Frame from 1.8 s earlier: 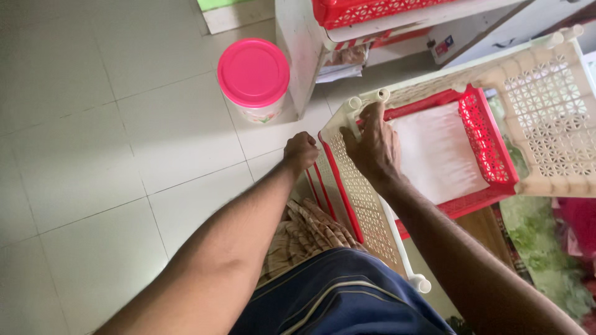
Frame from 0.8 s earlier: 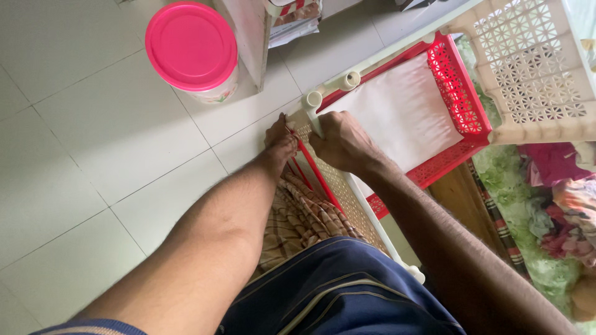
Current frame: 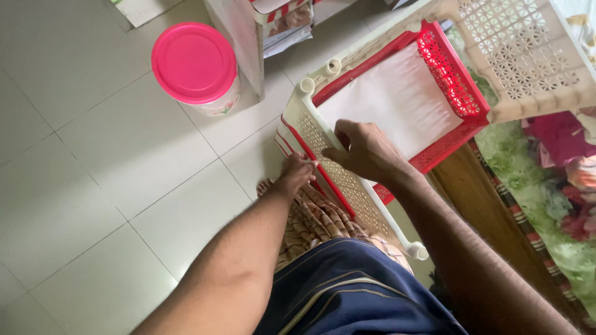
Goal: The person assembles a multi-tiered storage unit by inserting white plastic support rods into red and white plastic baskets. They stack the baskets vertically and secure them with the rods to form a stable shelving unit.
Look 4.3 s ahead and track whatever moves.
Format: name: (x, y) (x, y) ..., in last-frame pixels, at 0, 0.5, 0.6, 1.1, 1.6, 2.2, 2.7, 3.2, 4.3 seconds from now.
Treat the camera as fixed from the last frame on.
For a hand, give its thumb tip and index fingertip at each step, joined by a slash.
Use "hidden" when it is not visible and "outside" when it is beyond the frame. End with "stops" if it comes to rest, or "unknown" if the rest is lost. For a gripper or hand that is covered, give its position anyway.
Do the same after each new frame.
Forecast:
short cream lattice side panel: (345, 175) (331, 159) (330, 152) (351, 143) (359, 141) (350, 133) (339, 132) (332, 134) (315, 119)
left hand: (316, 162)/(304, 159) (337, 197)/(335, 199) (340, 200)/(336, 203) (340, 175)/(337, 178) (336, 172)/(332, 174) (341, 176)/(334, 178) (347, 179)/(340, 180) (347, 182)/(338, 183) (346, 184)/(331, 181)
right hand: (327, 155)/(345, 146) (382, 239)/(392, 224) (385, 234)/(400, 228) (390, 214)/(406, 199) (395, 220)/(396, 209) (391, 209)/(399, 198) (374, 197)/(372, 196) (395, 207)/(378, 191) (373, 193)/(370, 200)

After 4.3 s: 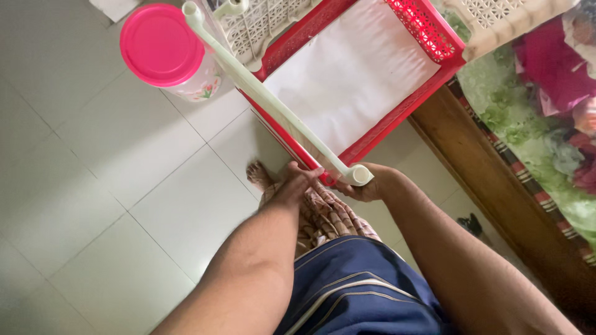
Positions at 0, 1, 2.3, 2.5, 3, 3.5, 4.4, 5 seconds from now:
short cream lattice side panel: (270, 104) (286, 110) (322, 125) (319, 119) (303, 128) (300, 90) (314, 14) outside
left hand: (318, 168)/(306, 167) (243, 55)/(245, 63) (258, 102)/(263, 91) (278, 133)/(288, 109) (265, 135)/(281, 107) (268, 144)/(277, 98) (209, 77)/(237, 79) (138, 73)/(166, 56)
right hand: (338, 171)/(335, 178) (341, 157)/(336, 164) (255, 66)/(274, 51) (263, 59)/(278, 59) (259, 77)/(268, 78) (259, 6)/(275, 25) outside (322, 20)/(307, 8)

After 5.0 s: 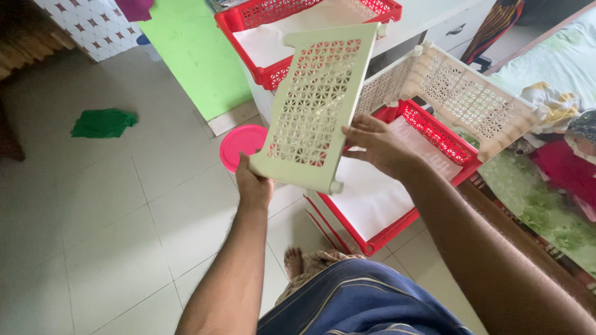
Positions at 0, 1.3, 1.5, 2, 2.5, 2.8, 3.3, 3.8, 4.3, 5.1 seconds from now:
short cream lattice side panel: (315, 102) (322, 19) (310, 31) (298, 79) (326, 92) (335, 96) (321, 128) (356, 163) (364, 192) (354, 189)
left hand: (239, 154)/(256, 149) (236, 56)/(245, 60) (247, 70)/(255, 77) (261, 111)/(267, 114) (267, 123)/(272, 122) (272, 134)/(276, 130) (264, 117)/(269, 103) (271, 107)/(283, 91) (326, 118)/(337, 97) (327, 128)/(332, 117)
right hand: (345, 128)/(340, 125) (340, 63)/(332, 58) (340, 73)/(333, 66) (348, 102)/(341, 93) (370, 106)/(360, 103) (365, 130)/(357, 121) (341, 188)/(341, 180) (407, 213)/(428, 202) (408, 248)/(421, 241) (403, 235)/(412, 233)

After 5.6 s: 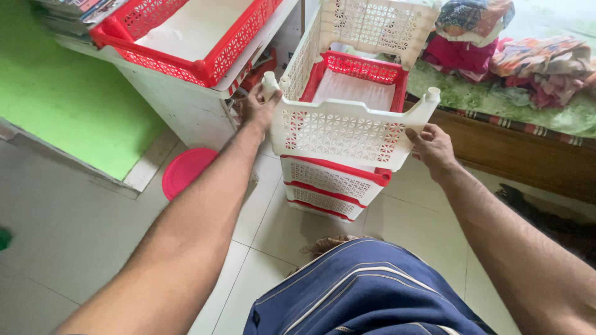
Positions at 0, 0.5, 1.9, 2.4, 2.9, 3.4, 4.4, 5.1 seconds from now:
short cream lattice side panel: (343, 133) (332, 73) outside outside outside outside outside (172, 8)
left hand: (280, 93)/(266, 83) (245, 50)/(232, 50) (140, 3)/outside outside outside outside outside (123, 21)/(125, 28)
right hand: (409, 131)/(414, 128) (407, 52)/(408, 50) outside outside outside/(291, 1) outside (362, 37)/(363, 35) (332, 55)/(330, 59)

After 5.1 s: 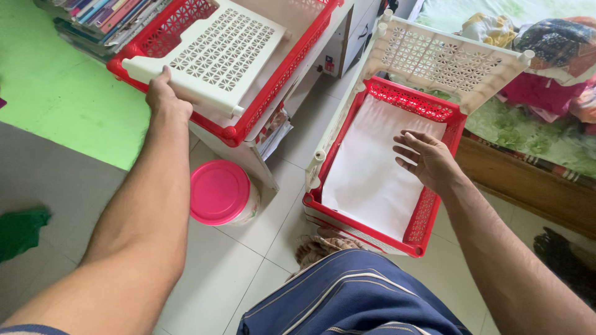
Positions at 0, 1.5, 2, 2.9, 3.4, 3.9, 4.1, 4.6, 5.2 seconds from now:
short cream lattice side panel: (219, 51) (240, 100) stops
long cream lattice panel: (346, 107) (346, 107) (328, 91) (347, 119) (349, 133) (349, 135) (353, 134) (351, 128) (351, 120)
left hand: (164, 66)/(165, 68) (311, 124)/(306, 123) (310, 134)/(303, 133) (314, 191)/(315, 188) (315, 188)/(315, 194) (319, 198)/(314, 200) (320, 197)/(315, 199) (316, 200)/(314, 199) (324, 207)/(325, 205)
right hand: (409, 136)/(403, 133) (402, 171)/(396, 171) (376, 169)/(373, 168) (304, 178)/(320, 187) (316, 181)/(325, 194) (321, 186)/(325, 196) (322, 187)/(325, 196) (327, 204)/(332, 208) (313, 204)/(309, 200)

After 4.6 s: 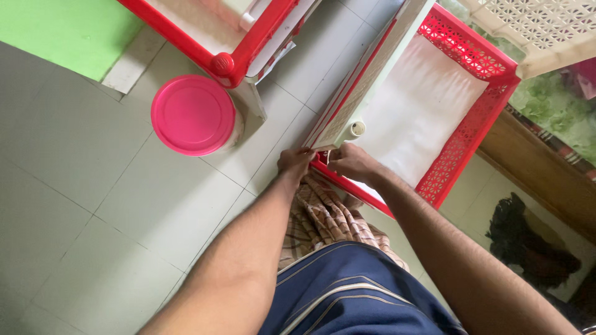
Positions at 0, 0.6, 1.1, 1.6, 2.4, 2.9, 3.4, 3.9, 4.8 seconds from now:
long cream lattice panel: (377, 74) (384, 64) (397, 64) (416, 45) (414, 36) (383, 43) (385, 32) (371, 18) (353, 25)
left hand: (312, 152)/(309, 150) (319, 160)/(319, 156) (351, 169)/(339, 152) (345, 174)/(331, 155) (338, 111)/(334, 126) (417, 19)/(383, 36) (484, 44)/(454, 25) (471, 8)/(453, 5) outside
right hand: (328, 164)/(332, 169) (312, 164)/(308, 158) (332, 160)/(332, 154) (341, 166)/(343, 161) (323, 180)/(327, 176) (413, 174)/(413, 177) (541, 161)/(538, 163) (537, 105)/(534, 109) (462, 2)/outside

